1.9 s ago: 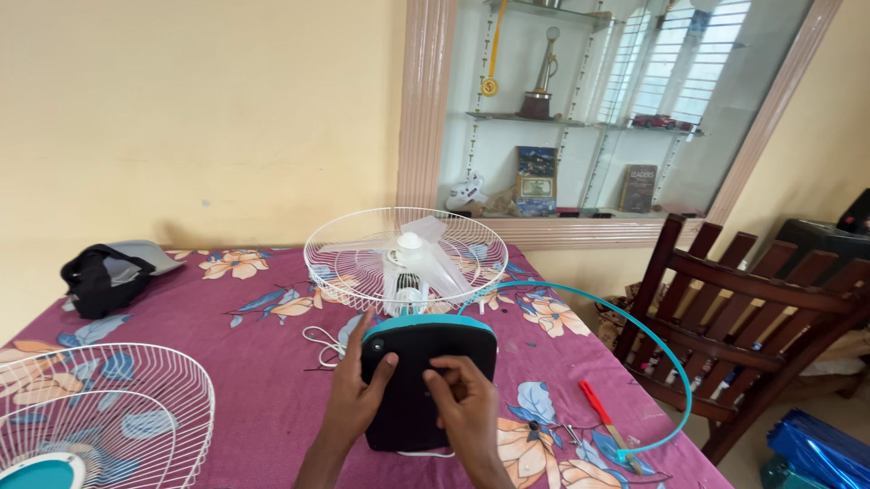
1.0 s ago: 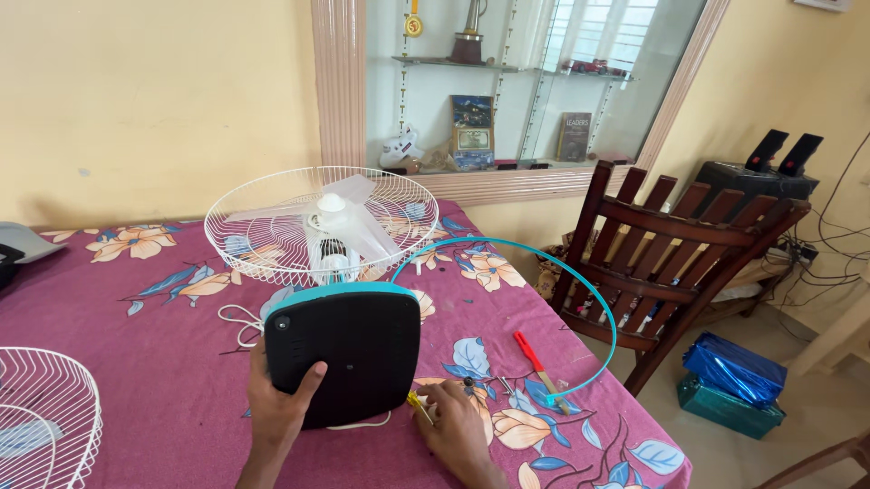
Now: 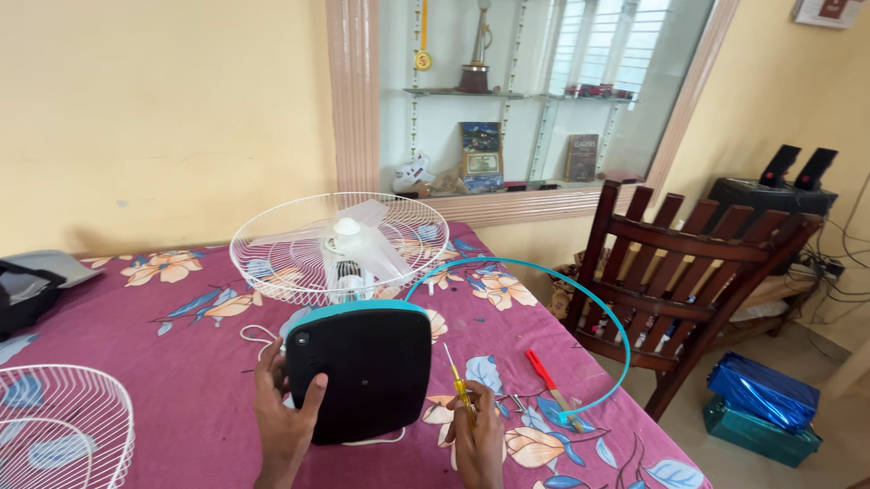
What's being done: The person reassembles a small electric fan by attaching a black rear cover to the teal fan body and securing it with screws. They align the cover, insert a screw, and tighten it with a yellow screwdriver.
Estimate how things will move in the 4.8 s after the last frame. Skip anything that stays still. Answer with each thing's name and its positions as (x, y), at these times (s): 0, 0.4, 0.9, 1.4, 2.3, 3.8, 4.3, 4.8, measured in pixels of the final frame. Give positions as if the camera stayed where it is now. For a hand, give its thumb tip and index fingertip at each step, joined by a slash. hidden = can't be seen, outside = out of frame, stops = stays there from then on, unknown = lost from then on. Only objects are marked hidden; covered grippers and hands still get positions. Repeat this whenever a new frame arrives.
yellow screwdriver: (459, 386) (449, 395) (375, 378) (335, 377) (331, 368) (367, 370) (335, 364) (335, 364)
left hand: (324, 376)/(280, 341) (319, 356)/(267, 316) (343, 348)/(301, 286) (347, 349)/(330, 307) stops
right hand: (462, 405)/(462, 385) (449, 416)/(460, 389) (378, 396)/(381, 367) (345, 401)/(343, 368) (339, 390)/(339, 359) (380, 378)/(365, 357) (354, 395)/(344, 366) (354, 391)/(340, 365)

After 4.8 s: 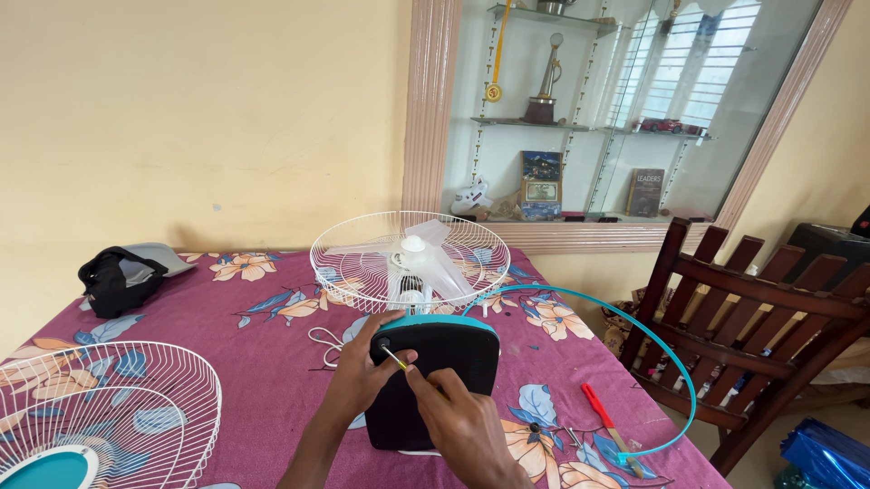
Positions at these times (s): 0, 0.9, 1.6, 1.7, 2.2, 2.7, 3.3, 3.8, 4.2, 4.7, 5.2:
yellow screwdriver: (406, 369) (405, 370) (405, 378) (403, 381) (426, 376) (417, 376) (400, 372) (403, 366) (402, 368) (401, 370) (402, 378)
left hand: (417, 357)/(404, 315) (417, 355)/(402, 314) (414, 355)/(401, 315) (414, 356)/(400, 315) (408, 352)/(400, 317) (404, 344)/(401, 316) stops
right hand: (422, 398)/(412, 371) (419, 399)/(410, 367) (411, 385)/(405, 375) (414, 384)/(403, 378) (443, 384)/(427, 368) (423, 401)/(426, 380) (418, 405)/(408, 375) (423, 402)/(411, 368) (426, 406)/(410, 371) (418, 402)/(410, 371) (405, 392)/(410, 358)

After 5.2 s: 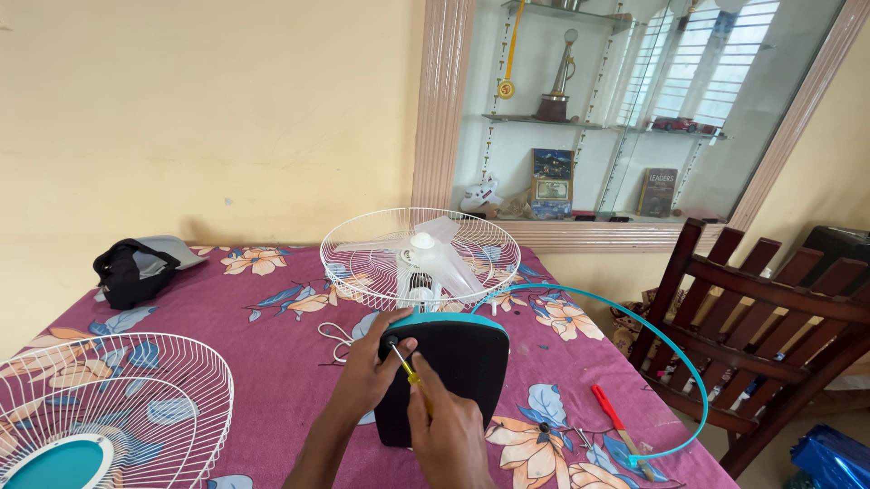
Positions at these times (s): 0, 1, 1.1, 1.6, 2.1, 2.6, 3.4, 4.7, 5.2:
right hand: (415, 389)/(419, 356) (430, 397)/(434, 374) (429, 403)/(427, 376) (431, 398)/(427, 372) (423, 389)/(425, 366) (420, 388)/(426, 379) (433, 393)/(406, 392) (424, 401)/(423, 378) (423, 398)/(422, 371)

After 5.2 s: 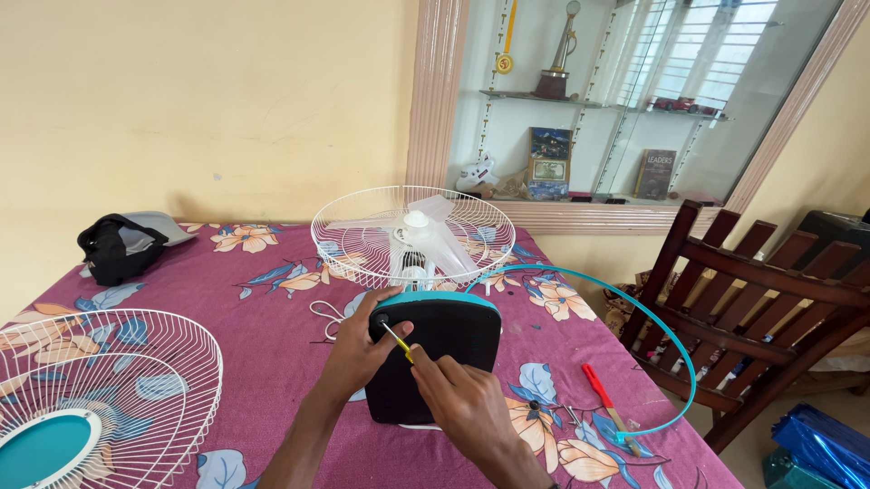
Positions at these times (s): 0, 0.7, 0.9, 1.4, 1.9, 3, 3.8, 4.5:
yellow screwdriver: (406, 350) (407, 347) (411, 352) (410, 358) (425, 357) (417, 348) (411, 351) (397, 344)
right hand: (415, 374)/(415, 348) (410, 364)/(415, 344) (414, 363)/(418, 354) (430, 360)/(414, 367) (438, 363)/(426, 359) (437, 379)/(409, 341) (428, 384)/(408, 344) (411, 381)/(405, 345)

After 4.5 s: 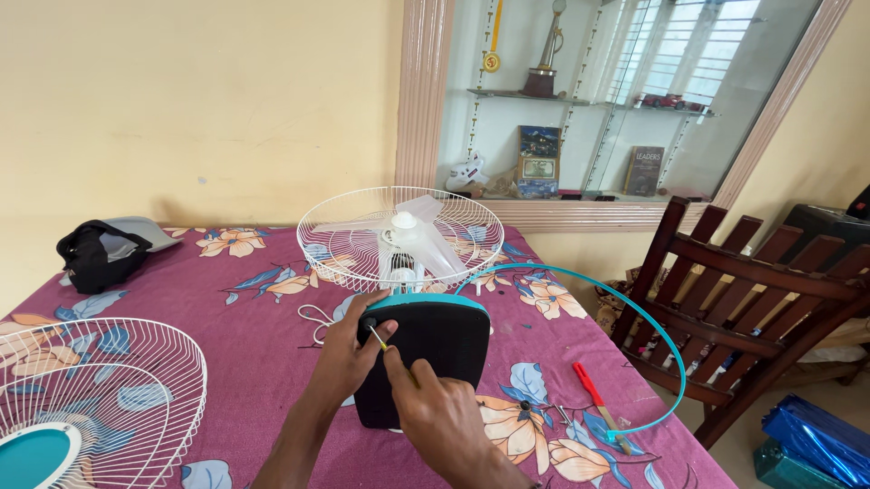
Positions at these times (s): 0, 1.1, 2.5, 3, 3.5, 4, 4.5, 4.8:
yellow screwdriver: (385, 348) (388, 362) (400, 355) (394, 347) (391, 348) (397, 355) (399, 359) (424, 361)
right hand: (400, 385)/(393, 349) (399, 371)/(379, 369) (410, 380)/(408, 357) (418, 375)/(404, 349) (392, 368)/(401, 347) (404, 355)/(403, 359) (416, 362)/(403, 364) (438, 370)/(428, 363)

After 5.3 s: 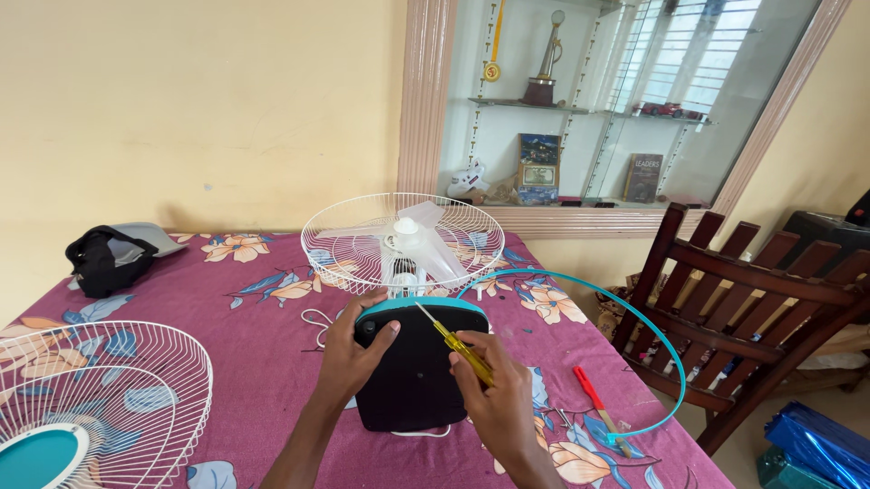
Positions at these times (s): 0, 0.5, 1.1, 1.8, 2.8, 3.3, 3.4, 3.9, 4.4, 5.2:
yellow screwdriver: (453, 342) (434, 350) (398, 347) (392, 351) (388, 358) (410, 358) (416, 362) (419, 361) (398, 350) (396, 349)
left hand: (397, 323)/(385, 298) (407, 330)/(389, 303) (409, 329)/(389, 300) (410, 329)/(389, 301) (415, 330)/(390, 306) (414, 327)/(391, 303) (412, 325)/(392, 303) (404, 321)/(393, 305) stops
right hand: (454, 355)/(462, 333) (432, 363)/(437, 342) (405, 373)/(406, 351) (402, 380)/(398, 355) (386, 373)/(398, 357) (420, 361)/(409, 360) (430, 366)/(419, 364) (424, 379)/(427, 355) (415, 379)/(406, 353) (403, 371)/(405, 347)

